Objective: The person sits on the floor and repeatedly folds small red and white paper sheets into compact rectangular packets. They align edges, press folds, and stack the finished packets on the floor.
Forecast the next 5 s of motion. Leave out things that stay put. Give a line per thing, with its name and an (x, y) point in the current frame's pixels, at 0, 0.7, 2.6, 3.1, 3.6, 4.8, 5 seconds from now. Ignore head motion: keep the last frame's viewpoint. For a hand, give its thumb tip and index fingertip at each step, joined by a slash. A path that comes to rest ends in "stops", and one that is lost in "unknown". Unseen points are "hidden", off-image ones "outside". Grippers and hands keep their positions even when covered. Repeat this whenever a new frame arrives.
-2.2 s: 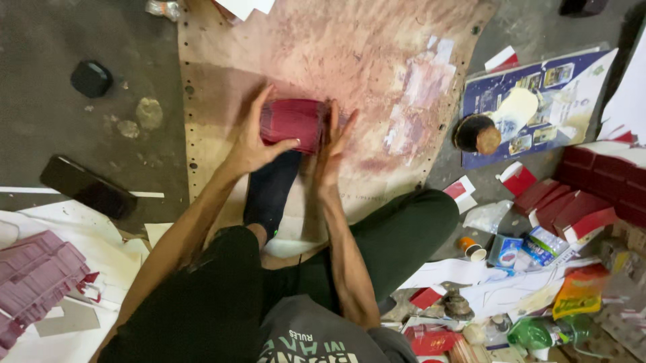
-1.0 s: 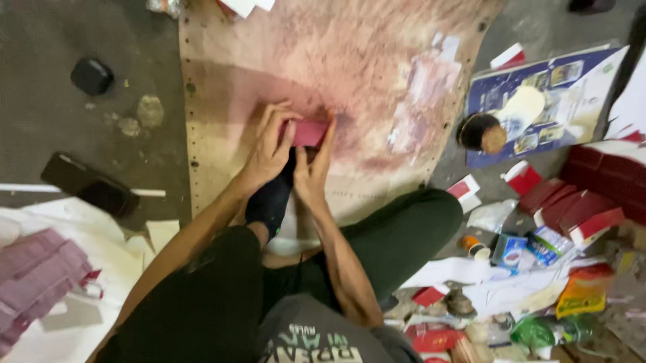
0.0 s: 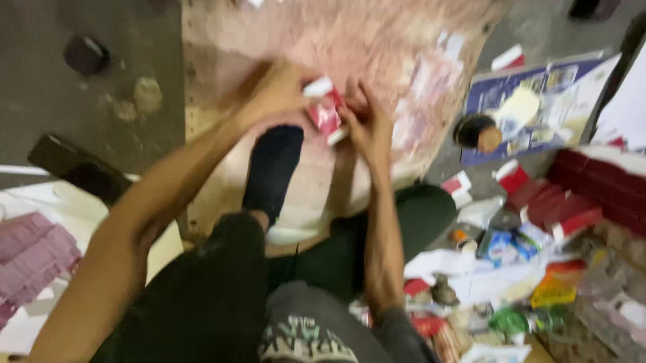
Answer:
stack of red and white paper blanks: (326, 111) (333, 110) hidden hidden outside (310, 133) (310, 134)
left hand: (331, 119)/(326, 93) (339, 102)/(332, 82) unknown
right hand: (347, 106)/(371, 76) (414, 111)/(381, 115) unknown

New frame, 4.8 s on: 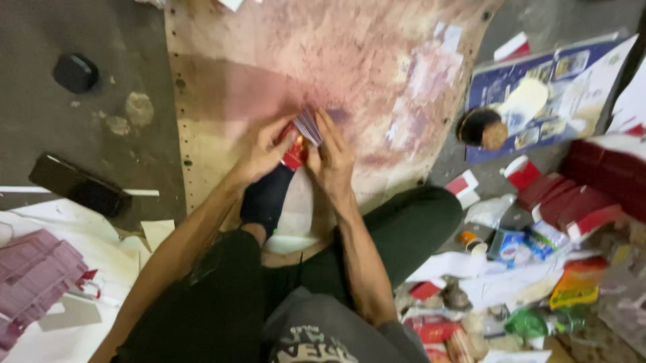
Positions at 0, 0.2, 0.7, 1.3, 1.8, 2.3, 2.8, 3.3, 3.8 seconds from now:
stack of red and white paper blanks: (301, 138) (301, 140) (291, 144) (323, 119) (306, 115) (294, 129) (317, 133) (296, 125) (292, 126)
left hand: (308, 125)/(314, 105) (306, 127)/(317, 111) (310, 138)/(317, 115) (298, 141)/(316, 103) (304, 140)/(296, 90) (291, 141)/(293, 99) (291, 154)/(303, 124) (305, 140)/(287, 86) (284, 116)/(289, 99)
right hand: (310, 128)/(316, 97) (306, 111)/(320, 86) (312, 111)/(320, 81) (335, 141)/(391, 109) (290, 99)/(357, 47) (256, 169)/(276, 111) (322, 125)/(349, 88) (290, 126)/(331, 79) (296, 147)/(285, 108)

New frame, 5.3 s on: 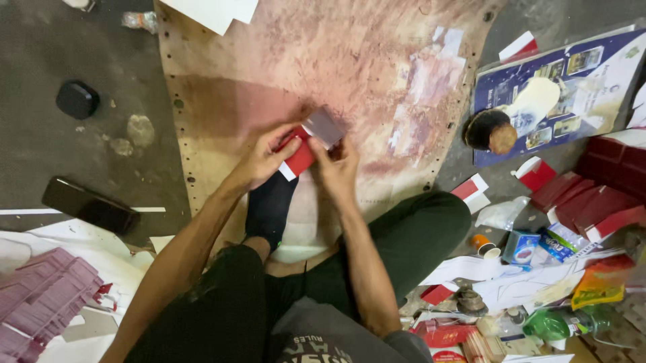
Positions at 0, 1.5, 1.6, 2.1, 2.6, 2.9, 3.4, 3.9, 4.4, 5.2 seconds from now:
stack of red and white paper blanks: (308, 143) (322, 80) (345, 91) (361, 89) (362, 80) (366, 79) (363, 80) (365, 80) (367, 85) (365, 85)
round black glue brush with wooden handle: (491, 132) (491, 132) (491, 132) (491, 132) (491, 132) (491, 132) (491, 132) (491, 132) (491, 132) (528, 137)
left hand: (309, 133)/(316, 112) (303, 95)/(316, 63) (332, 94)/(339, 69) (359, 85)/(358, 67) (344, 107)/(367, 84) (345, 101)/(360, 86) (341, 103)/(359, 80) (326, 92)/(346, 60) (339, 100)/(353, 85) (342, 105)/(353, 87)
right hand: (305, 128)/(317, 106) (372, 85)/(408, 50) (358, 108)/(384, 77) (337, 100)/(391, 69) (352, 91)/(410, 63) (363, 86)/(429, 60) (352, 101)/(360, 99) (351, 91)/(359, 94) (438, 118)/(464, 103) (504, 130)/(529, 123)

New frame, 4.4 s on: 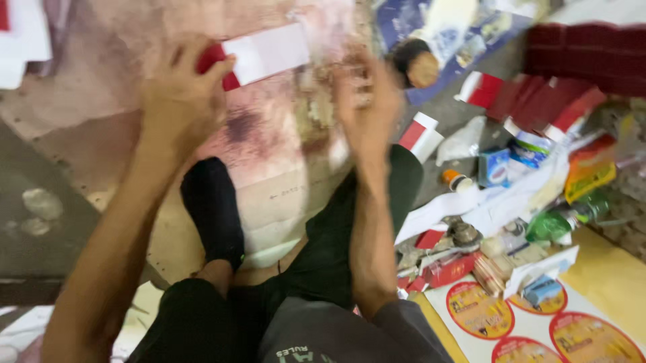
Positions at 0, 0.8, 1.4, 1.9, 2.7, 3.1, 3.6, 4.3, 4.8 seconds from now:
stack of red and white paper blanks: (247, 58) (246, 59) (243, 54) (240, 58) (240, 55) (234, 51) (226, 52) (236, 56) (235, 53)
round black glue brush with wooden handle: (415, 64) (456, 49) (315, 75) (279, 58) (436, 65) (296, 79) (249, 64) (270, 42) (286, 48)
left hand: (224, 87)/(230, 64) (233, 91)/(233, 66) (216, 93)/(199, 24) (219, 77)/(201, 18) (243, 85)/(206, 12) (237, 76)/outside (231, 79)/(185, 4) (231, 81)/(198, 18) (224, 80)/(245, 41)
right hand: (335, 68)/(355, 41) (427, 50)/(452, 32) (281, 73)/(296, 29) (263, 51)/(281, 11) (424, 57)/(448, 35) (267, 93)/(281, 58) (239, 65)/(244, 23) (268, 59)/(288, 18) (261, 44)/(274, 7)

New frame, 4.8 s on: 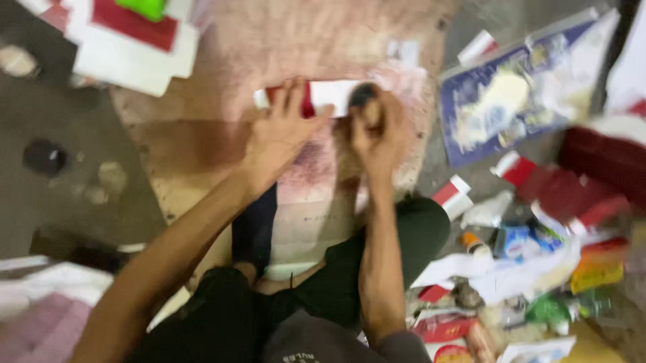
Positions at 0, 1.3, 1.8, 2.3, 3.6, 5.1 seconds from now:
stack of red and white paper blanks: (321, 98) (321, 98) (327, 99) (317, 121) (481, 106) hidden
round black glue brush with wooden handle: (367, 105) (353, 115) (432, 68) stops
left hand: (303, 116)/(334, 91) (313, 118)/(303, 72) (308, 111)/(306, 90) (325, 126)/(311, 83) (328, 88)/(336, 56) (205, 192)/(162, 166)
right hand: (348, 97)/(371, 73) (340, 110)/(366, 89) (414, 80)/(455, 53) (331, 123)/(365, 87) (483, 125)/(494, 118) (376, 199)/(430, 191)

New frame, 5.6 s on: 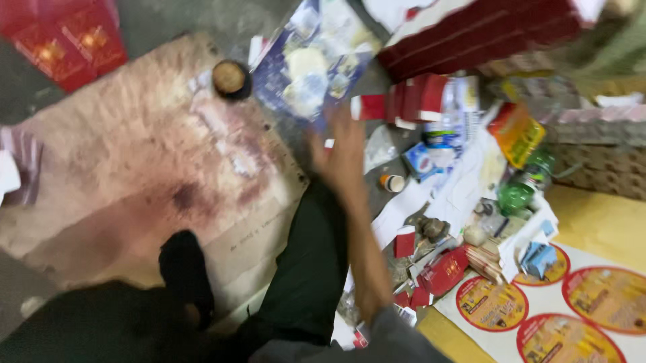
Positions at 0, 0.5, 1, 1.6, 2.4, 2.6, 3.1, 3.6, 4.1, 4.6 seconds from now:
single red paper packet with white flap: hidden hidden hidden (258, 262) (249, 252) (249, 247) (245, 248) (251, 261) (247, 256) (252, 256)
left hand: (357, 163)/(353, 126) outside (163, 115)/(106, 67) (231, 270)/(205, 240) (254, 259)/(234, 241) (256, 251)/(238, 228) (251, 251)/(230, 222) (254, 256)/(232, 227) (255, 259)/(233, 235) (253, 255)/(234, 233)
right hand: (310, 125)/(329, 94) (395, 0)/outside unknown

